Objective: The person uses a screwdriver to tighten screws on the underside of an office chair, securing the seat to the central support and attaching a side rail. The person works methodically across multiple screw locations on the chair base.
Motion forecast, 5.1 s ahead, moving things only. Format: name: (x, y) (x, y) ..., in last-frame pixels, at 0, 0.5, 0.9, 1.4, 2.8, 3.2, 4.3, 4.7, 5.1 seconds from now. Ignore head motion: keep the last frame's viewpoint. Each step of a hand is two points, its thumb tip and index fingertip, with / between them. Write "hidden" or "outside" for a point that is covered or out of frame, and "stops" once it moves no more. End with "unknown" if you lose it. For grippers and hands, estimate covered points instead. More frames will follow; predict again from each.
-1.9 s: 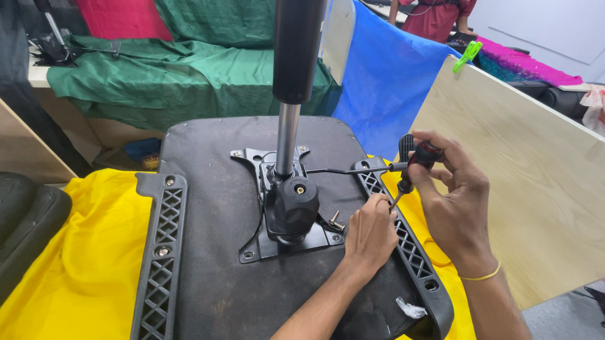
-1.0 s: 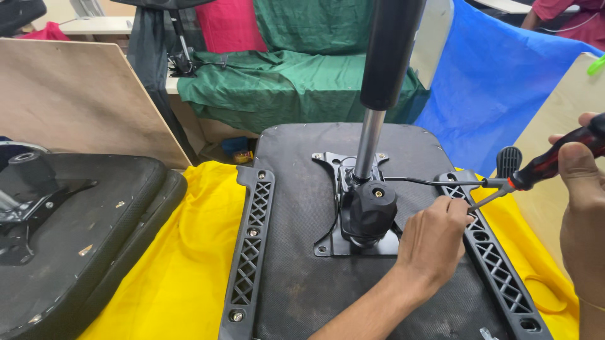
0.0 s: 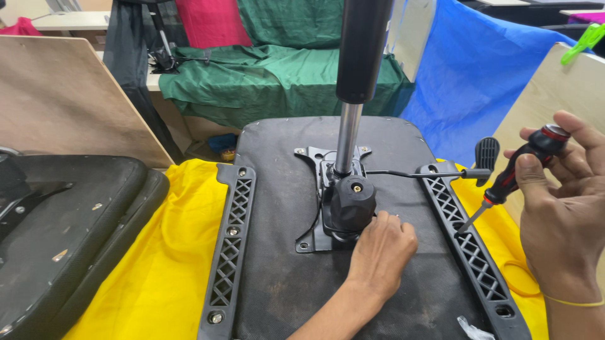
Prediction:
red and black screwdriver: (507, 181) (527, 168) (490, 151) (494, 150) (479, 121) (477, 120) (460, 117) (453, 120) (462, 119)
left hand: (387, 255)/(398, 243) (384, 252)/(396, 236) (387, 258)/(397, 252) (403, 229)/(414, 224) (447, 184)/(449, 177) (446, 179)/(453, 166) (410, 175)/(399, 155) (402, 183)/(401, 152) (401, 184)/(404, 150)
right hand: (520, 156)/(559, 116) (544, 144)/(597, 104) (503, 129)/(551, 90) (504, 127)/(550, 90) (486, 108)/(508, 77) (477, 109)/(502, 76) (464, 102)/(469, 77) (460, 108)/(456, 83) (466, 94)/(475, 78)

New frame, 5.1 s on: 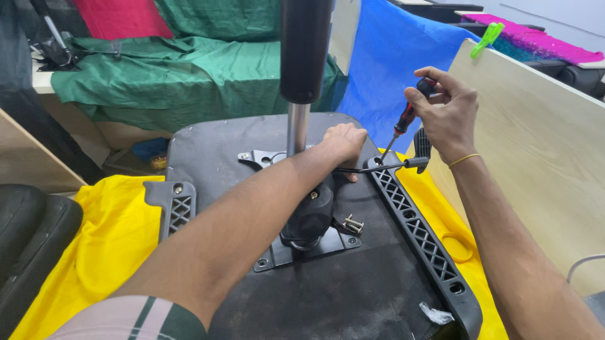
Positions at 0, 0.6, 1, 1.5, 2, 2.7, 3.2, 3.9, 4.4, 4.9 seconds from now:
red and black screwdriver: (406, 117) (400, 120) (400, 121) (411, 120) (407, 121) (397, 132) (398, 120) (409, 123) (403, 121) (404, 115)
right hand: (410, 92)/(417, 77) (403, 97)/(408, 79) (407, 103)/(403, 80) (422, 91)/(422, 79) (427, 90)/(416, 84) (427, 64)/(421, 101) (409, 57)/(405, 82) (432, 58)/(436, 90) (432, 64)/(422, 79) (394, 113)/(420, 75)

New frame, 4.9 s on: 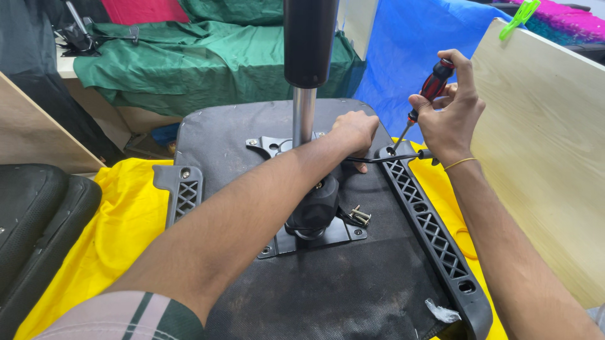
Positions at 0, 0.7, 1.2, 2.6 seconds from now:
right hand: (411, 100)/(441, 58) (414, 98)/(442, 58) (423, 105)/(439, 67) (421, 109)/(449, 63)

